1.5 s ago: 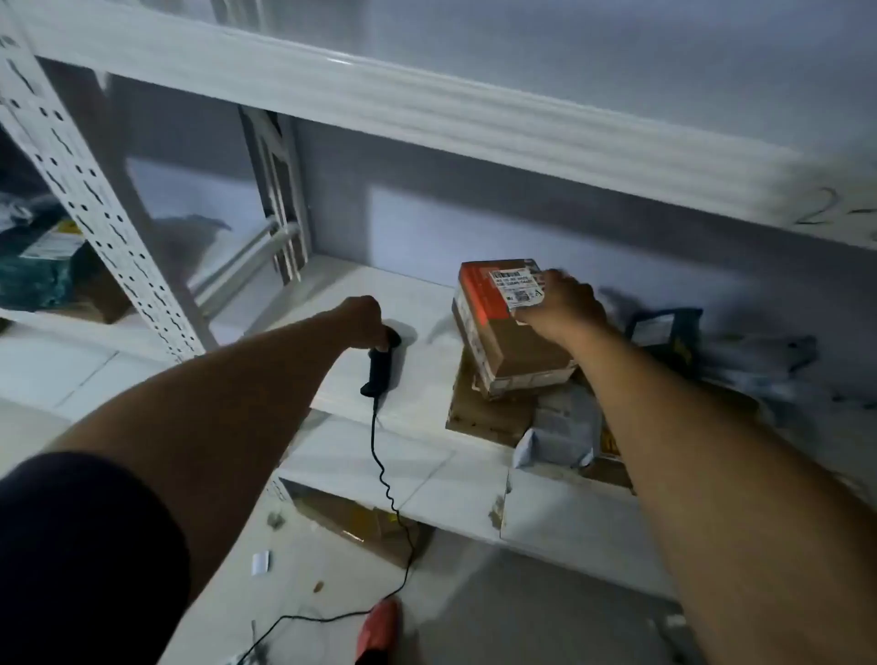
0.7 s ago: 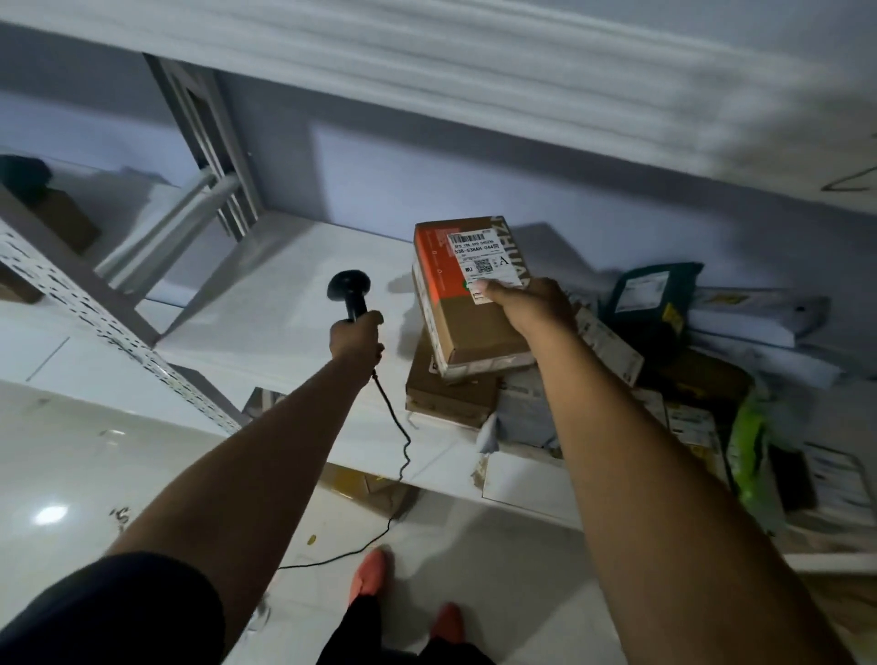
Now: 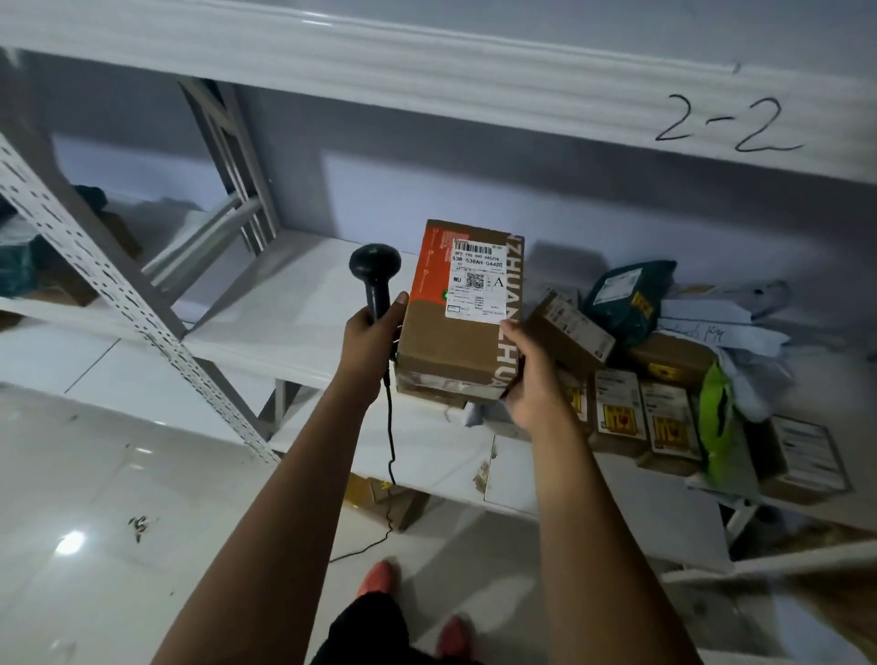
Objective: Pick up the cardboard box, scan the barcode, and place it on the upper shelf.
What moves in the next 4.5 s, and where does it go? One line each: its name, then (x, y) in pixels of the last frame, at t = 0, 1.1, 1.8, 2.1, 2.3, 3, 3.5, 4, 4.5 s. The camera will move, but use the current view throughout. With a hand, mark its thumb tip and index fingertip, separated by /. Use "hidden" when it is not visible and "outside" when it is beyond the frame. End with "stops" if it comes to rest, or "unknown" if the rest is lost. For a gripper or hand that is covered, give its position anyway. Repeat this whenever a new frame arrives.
black corded barcode scanner: (377, 285) (175, 222) outside hidden hidden hidden outside outside outside
large cardboard box with orange patch: (462, 307) (416, 236) (452, 45) (452, 43) (459, 46) (463, 41) outside outside outside
left hand: (403, 298)/(407, 322) (222, 249)/(238, 273) outside unknown
right hand: (495, 327)/(487, 331) (426, 373)/(430, 290) (460, 150)/(500, 53) (461, 147)/(495, 63) (464, 147)/(503, 65) (470, 142)/(493, 52) (466, 52)/outside outside outside

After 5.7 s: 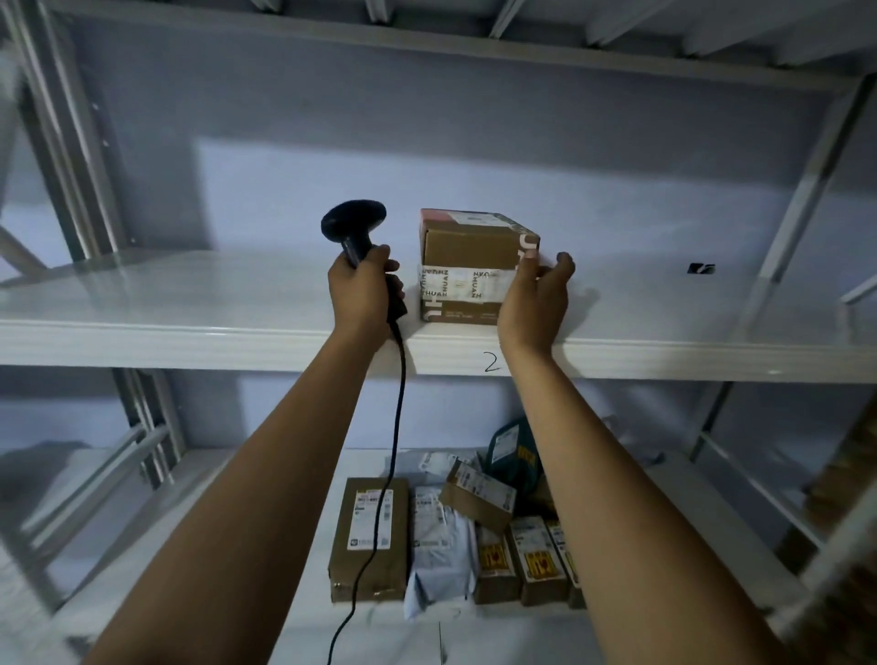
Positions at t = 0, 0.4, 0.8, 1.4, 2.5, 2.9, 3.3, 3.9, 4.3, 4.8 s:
black corded barcode scanner: (358, 244) (361, 426) (333, 520) (291, 540) outside outside outside outside outside outside
large cardboard box with orange patch: (476, 266) (472, 288) stops
medium cardboard box marked 4-2-2002: (371, 536) (371, 536) (375, 534) (349, 513) (311, 604) (338, 601) (354, 605) (340, 601) (311, 612) (284, 608)
left hand: (386, 256)/(385, 262) (392, 453)/(390, 458) (352, 534)/(347, 535) (317, 559)/(314, 556) outside outside outside outside outside outside
right hand: (536, 251)/(554, 253) (460, 411)/(505, 387) (408, 530)/(410, 547) (355, 511)/(372, 521) outside/(368, 637) outside/(378, 651) outside/(391, 664) outside/(375, 658) outside outside/(318, 659)

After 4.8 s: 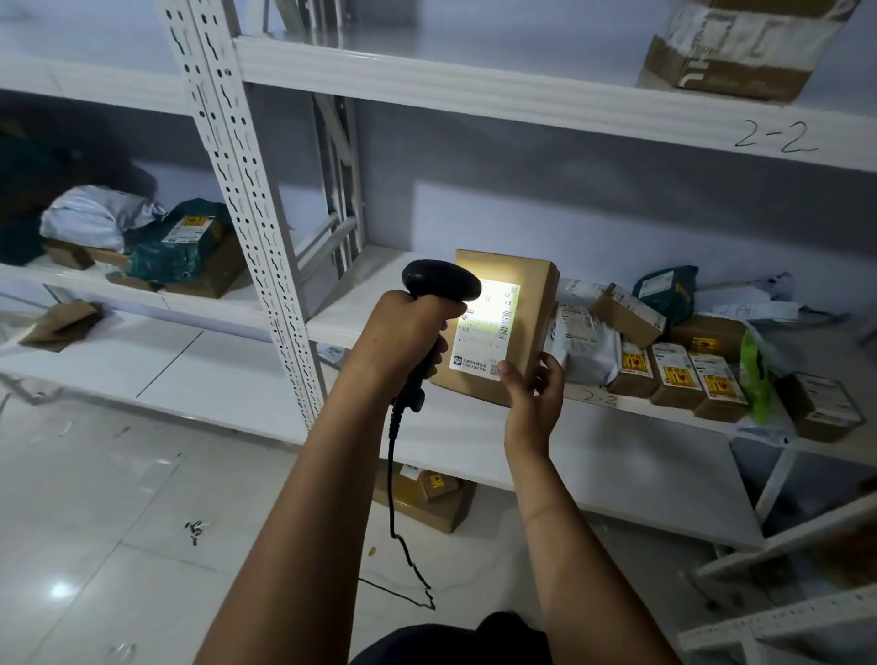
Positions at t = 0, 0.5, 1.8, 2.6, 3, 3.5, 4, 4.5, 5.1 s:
black corded barcode scanner: (434, 296) (443, 296) (566, 284) (851, 170) outside outside (782, 13) (762, 19) (750, 15)
large cardboard box with orange patch: (747, 48) (747, 48) (747, 48) (747, 48) (747, 48) (747, 48) (747, 48) (766, 31) (764, 29)
medium cardboard box marked 4-2-2002: (496, 326) (498, 328) (658, 273) outside outside outside (869, 61) (857, 58) (863, 57)
left hand: (457, 308)/(449, 325) (463, 307)/(453, 326) (595, 296)/(579, 297) outside/(875, 160) outside outside outside (793, 21)/(784, 20) (788, 18)/(775, 19)
right hand: (501, 363)/(532, 353) (504, 360)/(534, 352) (670, 327)/(685, 311) outside outside outside outside outside outside

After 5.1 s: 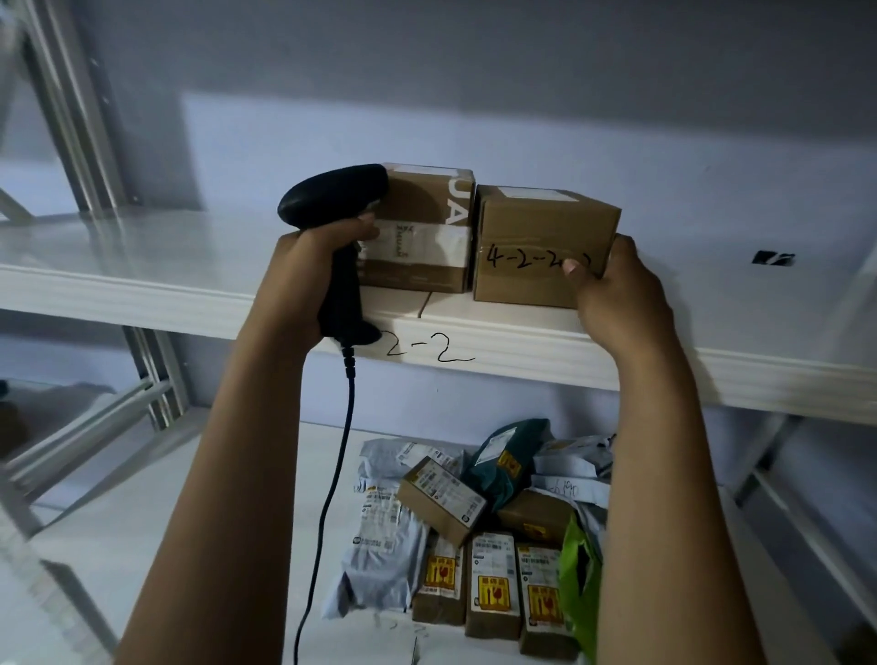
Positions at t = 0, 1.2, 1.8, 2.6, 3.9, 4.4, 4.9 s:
black corded barcode scanner: (337, 228) (303, 206) (301, 209) (371, 489) (228, 462) (180, 488) (74, 501)
large cardboard box with orange patch: (415, 228) (406, 230) (407, 232) (396, 227) stops
small cardboard box with white label: (443, 499) (443, 499) (443, 499) (433, 498) (239, 540) (202, 580) (208, 579)
left hand: (376, 230)/(383, 227) (334, 191)/(351, 214) (331, 201)/(341, 221) (391, 496)/(393, 500) (239, 496)/(232, 499) (186, 523)/(191, 523) (51, 551)/(80, 526)
right hand: (569, 257)/(592, 251) (600, 225)/(590, 240) (626, 208)/(612, 231) (460, 489)/(463, 482) (227, 585)/(289, 569) (206, 605)/(253, 588) (189, 578)/(246, 592)

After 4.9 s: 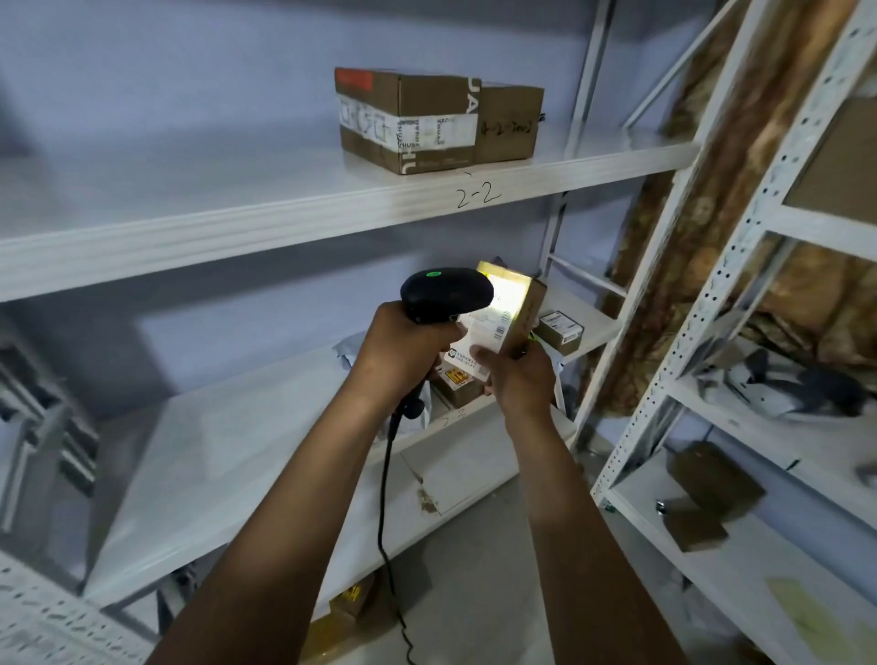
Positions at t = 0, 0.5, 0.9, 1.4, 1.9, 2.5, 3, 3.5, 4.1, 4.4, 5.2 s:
black corded barcode scanner: (438, 307) (435, 304) (429, 296) (504, 240) (582, 147) (590, 125) (580, 131) (578, 133) (574, 164) (518, 269) (442, 385)
small cardboard box with white label: (496, 322) (495, 316) (496, 306) (578, 201) (629, 127) (601, 95) (544, 118) (553, 115) (552, 132) stops
left hand: (457, 324)/(447, 318) (454, 319)/(443, 312) (448, 313)/(440, 314) (537, 240)/(526, 233) (604, 154)/(602, 148) (603, 134)/(609, 120) (598, 135)/(583, 134) (593, 140)/(580, 134) (596, 168)/(572, 158) (529, 270)/(530, 273) (457, 388)/(456, 391)
right hand: (465, 347)/(491, 338) (469, 345)/(495, 328) (474, 333)/(498, 322) (579, 227)/(589, 210) (619, 134)/(621, 126) (583, 100)/(576, 115) (546, 135)/(544, 135) (558, 120)/(550, 128) (611, 128)/(608, 133) (530, 251)/(537, 264) (466, 366)/(463, 363)

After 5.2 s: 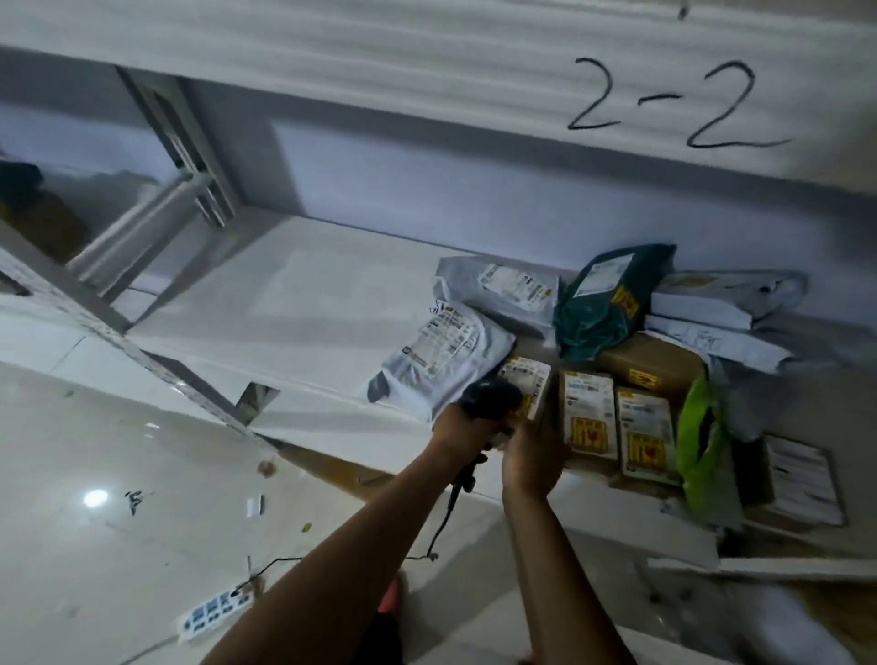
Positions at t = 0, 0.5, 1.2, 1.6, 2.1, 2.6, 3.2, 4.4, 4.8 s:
black corded barcode scanner: (485, 409) (423, 383) (110, 338) outside outside outside hidden outside outside
small cardboard box with yellow fragile sticker: (522, 394) (484, 365) (240, 369) (189, 298) (154, 273) (197, 306) hidden outside outside
left hand: (498, 430)/(496, 430) (445, 414)/(445, 395) (134, 359)/(116, 363) outside outside outside unknown
right hand: (534, 415)/(550, 401) (463, 411)/(501, 389) (215, 408)/(263, 393) (126, 343)/(182, 335) (97, 319)/(137, 308) (125, 354)/(191, 355) unknown

